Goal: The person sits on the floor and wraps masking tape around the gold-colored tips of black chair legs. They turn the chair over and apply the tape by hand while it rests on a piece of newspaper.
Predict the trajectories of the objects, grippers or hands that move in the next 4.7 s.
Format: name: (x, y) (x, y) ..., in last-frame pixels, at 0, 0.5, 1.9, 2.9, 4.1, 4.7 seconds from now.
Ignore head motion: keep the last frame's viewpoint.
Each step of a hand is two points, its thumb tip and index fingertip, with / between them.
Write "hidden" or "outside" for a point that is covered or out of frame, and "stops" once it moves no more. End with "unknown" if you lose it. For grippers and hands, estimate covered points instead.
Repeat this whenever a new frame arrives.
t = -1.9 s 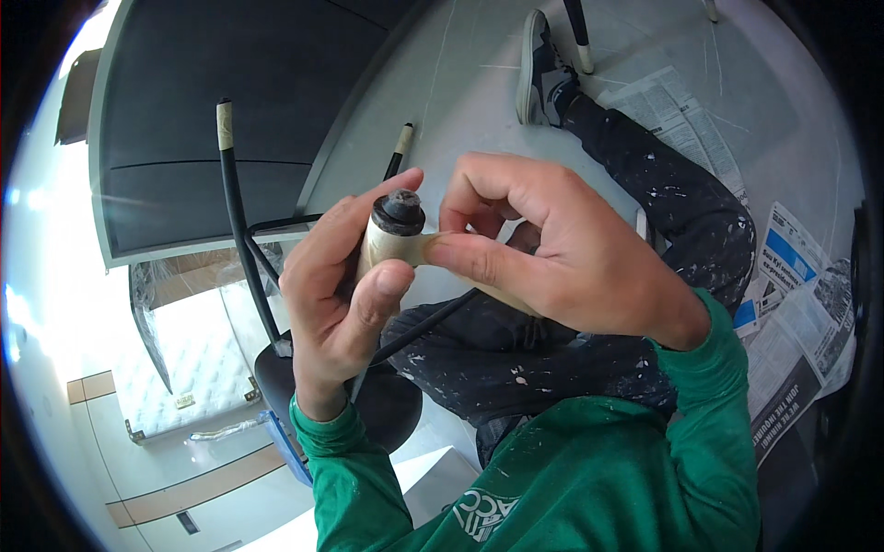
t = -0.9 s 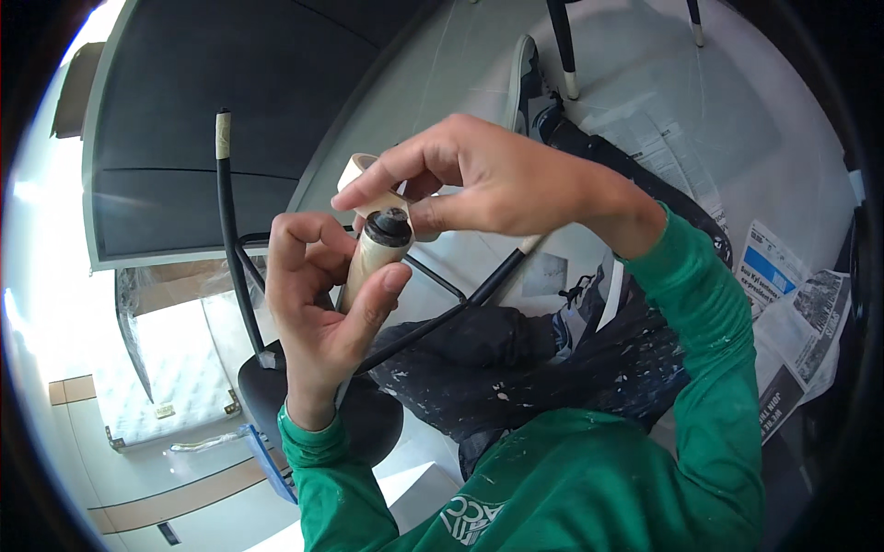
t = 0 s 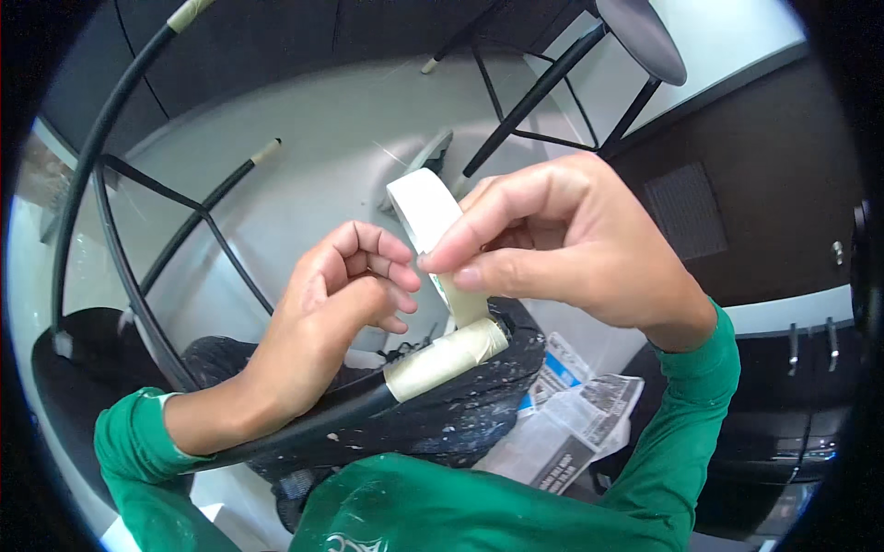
black bar stool with taped leg tips: (159, 338) (146, 366) (156, 364) (165, 351) (178, 344) (165, 346)
roll of masking tape: (430, 221) (416, 231) (366, 268) (543, 470) (448, 286) hidden
left hand: (391, 290)/(406, 264) (472, 354)/(490, 318) (467, 306)/(475, 313) (447, 346)/(467, 280) (443, 269)/(413, 239) (417, 225)/(404, 210)
right hand: (467, 288)/(440, 263) (462, 312)/(435, 277) (439, 276)/(409, 225) (564, 452)/(543, 325) (437, 301)/(442, 302) (549, 382)/(556, 370)

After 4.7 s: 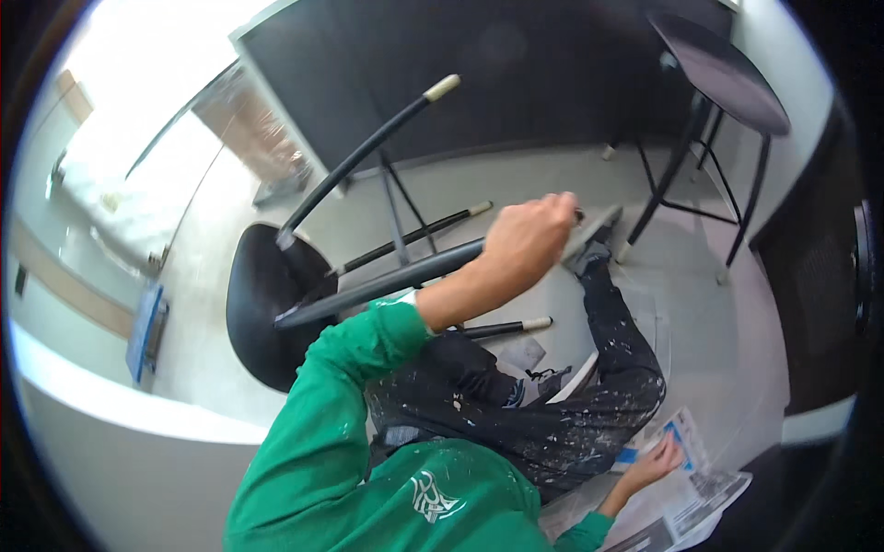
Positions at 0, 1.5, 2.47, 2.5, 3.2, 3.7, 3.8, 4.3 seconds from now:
black bar stool with taped leg tips: (373, 283) (355, 222) (481, 243) (476, 242) (467, 243) stops
left hand: (560, 225)/(553, 214) (183, 194)/(189, 194) (278, 153)/(287, 163) (285, 151)/(296, 161) (389, 387)/(362, 370) (373, 390)/(384, 388) (375, 386)/(387, 385) (331, 277)/(336, 274)
right hand: (662, 442)/(672, 431) (498, 128)/(488, 160) (588, 85)/(584, 113) (593, 90)/(591, 116) (599, 440)/(634, 441) (619, 461)/(611, 451) (624, 457)/(611, 443) (671, 406)/(679, 402)

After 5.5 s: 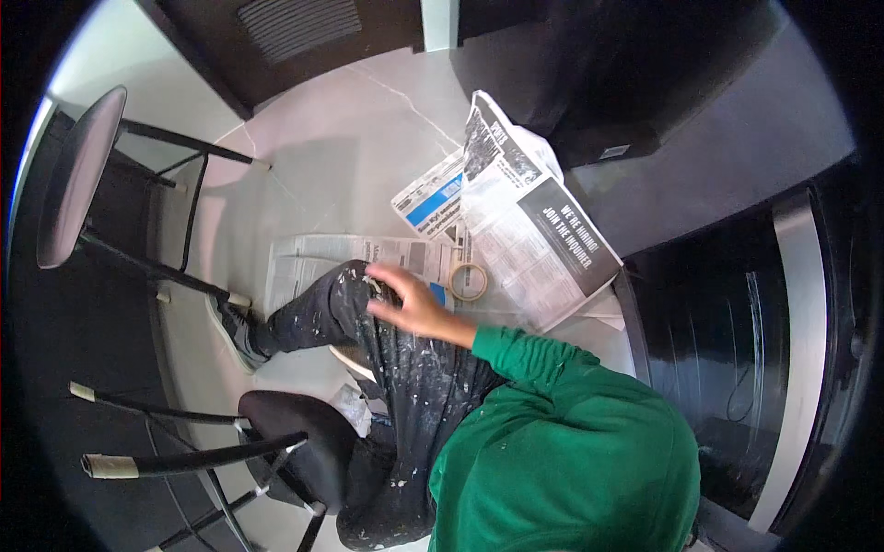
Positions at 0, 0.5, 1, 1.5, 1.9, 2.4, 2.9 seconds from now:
black bar stool with taped leg tips: (221, 462) (231, 480) (236, 481) (242, 488) (250, 484) (261, 486) (257, 490)
folded newspaper sheet: (366, 259) (334, 260) (354, 222) (417, 164) (374, 206) stops
small gray sandpaper piece: (352, 408) (352, 408) (352, 408) (352, 408) (352, 408) (356, 389) (345, 383)
left hand: outside/(251, 544) outside outside outside outside outside outside
right hand: (374, 300)/(372, 267) (417, 253)/(414, 231) (445, 208)/(447, 201) (513, 173)/(520, 159) (348, 370)/(330, 355) (372, 390)/(339, 366) (353, 378)/(341, 370)

